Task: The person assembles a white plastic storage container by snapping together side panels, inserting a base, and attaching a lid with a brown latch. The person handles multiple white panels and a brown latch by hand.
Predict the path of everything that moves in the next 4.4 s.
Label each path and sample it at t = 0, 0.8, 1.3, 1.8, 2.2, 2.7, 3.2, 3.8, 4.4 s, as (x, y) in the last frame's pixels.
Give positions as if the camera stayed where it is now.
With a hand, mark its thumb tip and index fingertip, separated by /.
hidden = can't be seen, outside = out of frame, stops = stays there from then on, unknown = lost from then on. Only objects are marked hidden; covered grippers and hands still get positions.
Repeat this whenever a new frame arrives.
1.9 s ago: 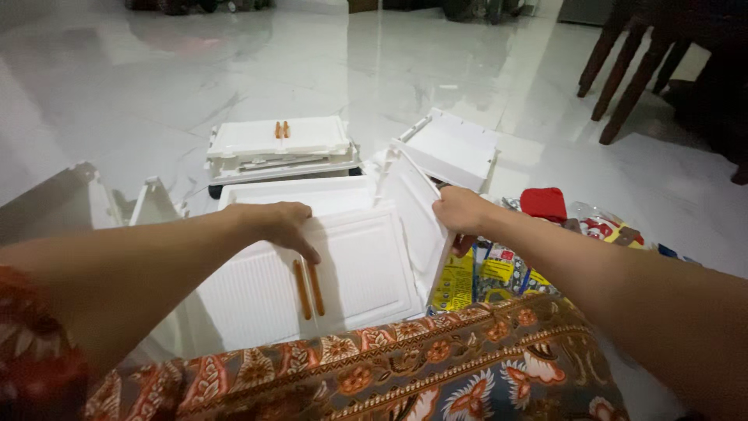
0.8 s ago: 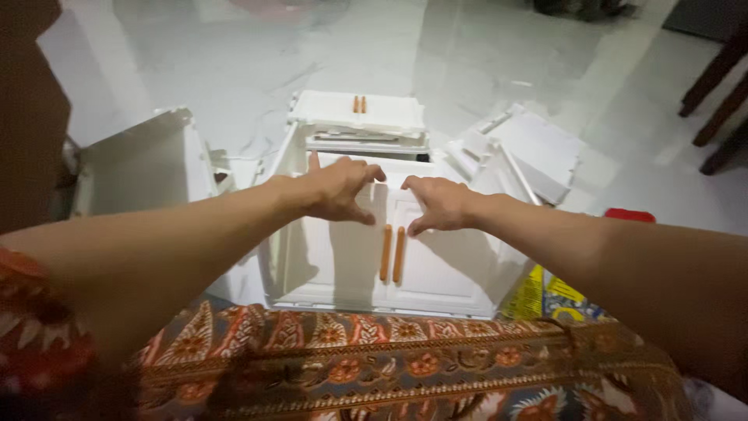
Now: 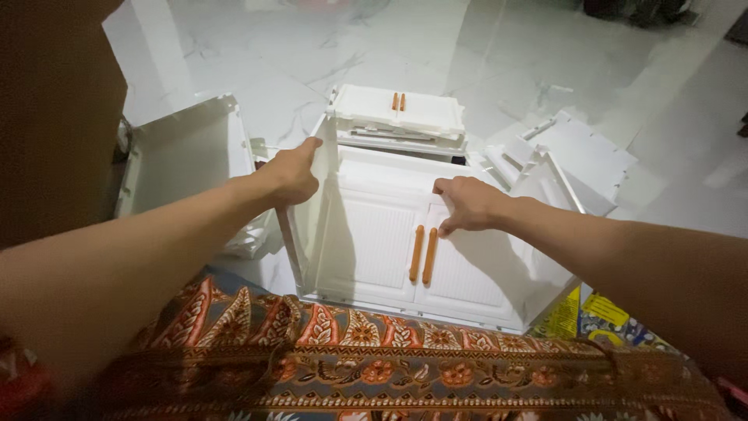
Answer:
left hand: (301, 182)/(315, 141) (315, 177)/(318, 149) (298, 228)/(304, 202) (285, 241)/(289, 230) (282, 241)/(289, 235) (281, 240)/(289, 236) (310, 245)/(298, 166) (315, 259)/(317, 233) (304, 269)/(314, 250)
right hand: (444, 238)/(441, 196) (443, 268)/(435, 236) (362, 247)/(364, 212) (301, 247)/(310, 224) (279, 247)/(310, 227) (280, 246)/(303, 229) (321, 242)/(326, 193) (341, 199)/(346, 217) (306, 218)/(315, 241)

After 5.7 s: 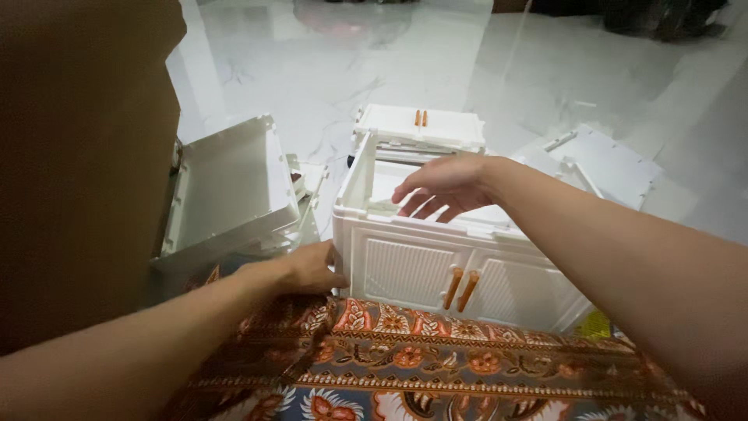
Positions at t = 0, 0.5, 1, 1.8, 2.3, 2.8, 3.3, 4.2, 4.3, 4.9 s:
white folding storage box with brown door handles: (462, 242) (486, 245) (477, 240) (462, 238) (468, 235) (465, 233) (473, 233) (468, 234) (467, 233) (452, 235)
left hand: (349, 285)/(352, 267) (499, 238)/(481, 250) (570, 246)/(556, 205) (623, 270)/(612, 242) (626, 283)/(595, 263) (625, 283)/(600, 263) (621, 285)/(592, 272) (607, 267)/(603, 285) (603, 269)/(596, 286) (576, 273)/(567, 287)
right hand: (399, 191)/(396, 205) (510, 180)/(502, 180) (573, 215)/(601, 199) (584, 222)/(576, 223) (585, 218)/(573, 223) (581, 221)/(570, 223) (605, 209)/(569, 221) (565, 322)/(559, 306) (566, 321)/(558, 304) (568, 318)/(562, 313)

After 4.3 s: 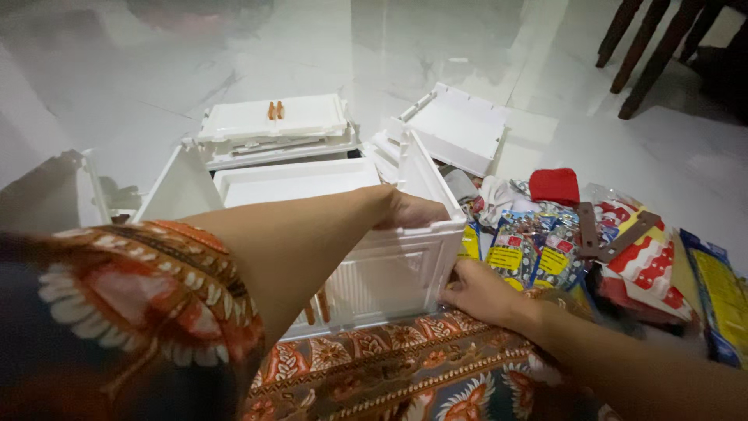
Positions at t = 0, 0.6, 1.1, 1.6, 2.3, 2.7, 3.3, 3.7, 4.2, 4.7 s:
white folding storage box with brown door handles: (306, 242) (300, 245) (303, 248) (300, 246) (285, 259) (285, 259) (285, 259) (285, 259) (285, 259) (292, 271)
left hand: (450, 235)/(452, 251) (441, 239)/(440, 252) (435, 243)/(437, 251) (427, 232)/(428, 236) (288, 191)/(296, 186) (264, 203)/(265, 204) (286, 234)/(275, 259) (278, 244)/(279, 243) (280, 284)/(280, 280) (277, 300)/(281, 297)
right hand: (434, 294)/(427, 278) (434, 291)/(432, 286) (436, 290)/(439, 290) (432, 288)/(429, 280) (478, 194)/(477, 176) (408, 149)/(402, 129) (344, 221)/(352, 222) (373, 203)/(399, 218) (368, 251)/(390, 269) (380, 270)/(397, 288)

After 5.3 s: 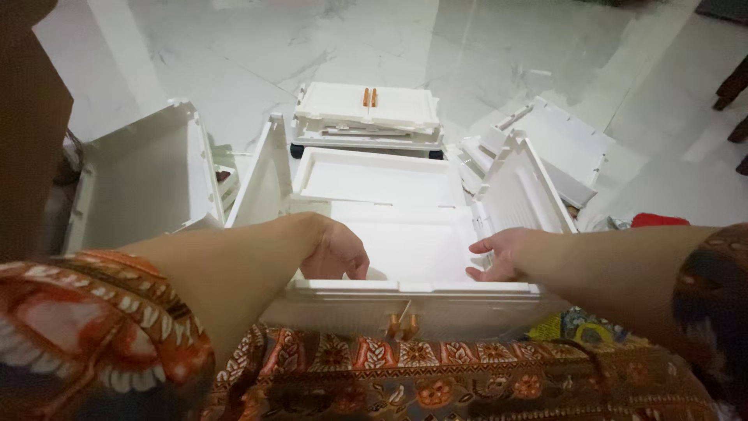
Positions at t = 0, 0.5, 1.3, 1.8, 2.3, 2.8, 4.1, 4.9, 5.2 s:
white folding storage box with brown door handles: (395, 255) (388, 247) (398, 235) (395, 226) (401, 242) (405, 246) stops
left hand: (362, 277)/(355, 283) (346, 258)/(345, 257) (335, 203)/(365, 182) (286, 157)/(317, 140) (298, 170)/(323, 148) (293, 157)/(308, 154) (308, 165)/(289, 156) (296, 162)/(304, 166) (295, 163)/(303, 173)
right hand: (476, 251)/(498, 269) (472, 242)/(479, 261) (476, 163)/(475, 173) (509, 186)/(524, 174) (536, 216)/(545, 211) (421, 172)/(434, 140) (365, 157)/(372, 152) (340, 241)/(316, 215) (340, 241)/(310, 206)

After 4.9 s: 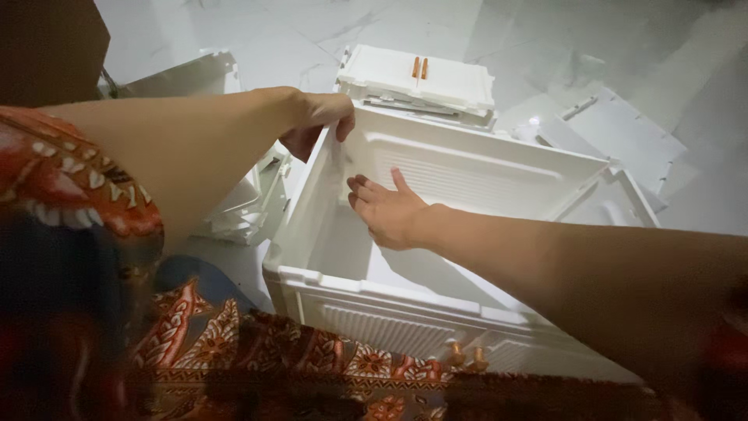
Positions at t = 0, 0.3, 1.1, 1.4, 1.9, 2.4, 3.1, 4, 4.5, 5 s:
left hand: (342, 136)/(348, 142) (342, 137)/(346, 150) (349, 134)/(340, 138) (351, 146)/(353, 92) (466, 169)/(471, 130) (551, 197)/(548, 170) (578, 192)/(571, 163) (576, 185)/(568, 171) (573, 187)/(566, 168) (577, 187)/(569, 159)
right hand: (378, 227)/(354, 195) (378, 227)/(349, 186) (389, 215)/(370, 199) (472, 155)/(455, 153) (596, 182)/(626, 141) (604, 217)/(603, 206) (595, 202)/(592, 167) (598, 204)/(591, 160) stops

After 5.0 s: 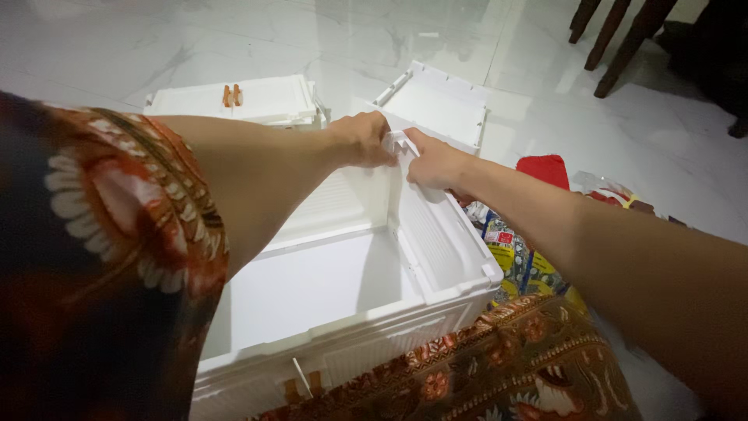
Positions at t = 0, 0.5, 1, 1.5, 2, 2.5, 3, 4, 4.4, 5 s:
white folding storage box with brown door handles: (304, 269) (301, 265) (298, 266) (291, 264) (290, 263) (290, 263) (296, 269) (293, 266) (275, 274) (276, 277)
left hand: (395, 166)/(383, 142) (390, 171)/(385, 151) (389, 188)/(404, 158) (389, 209)/(388, 201) (403, 189)/(399, 184) (402, 195)/(402, 193) (379, 146)/(374, 130) (378, 184)/(377, 160) (377, 206)/(381, 210) (386, 201)/(381, 202)
right hand: (411, 178)/(399, 135) (413, 174)/(398, 137) (413, 172)/(399, 154) (415, 170)/(403, 151) (414, 169)/(394, 154) (415, 174)/(400, 157) (408, 173)/(410, 165) (416, 177)/(408, 172) (379, 107)/(373, 159) (386, 148)/(376, 181)

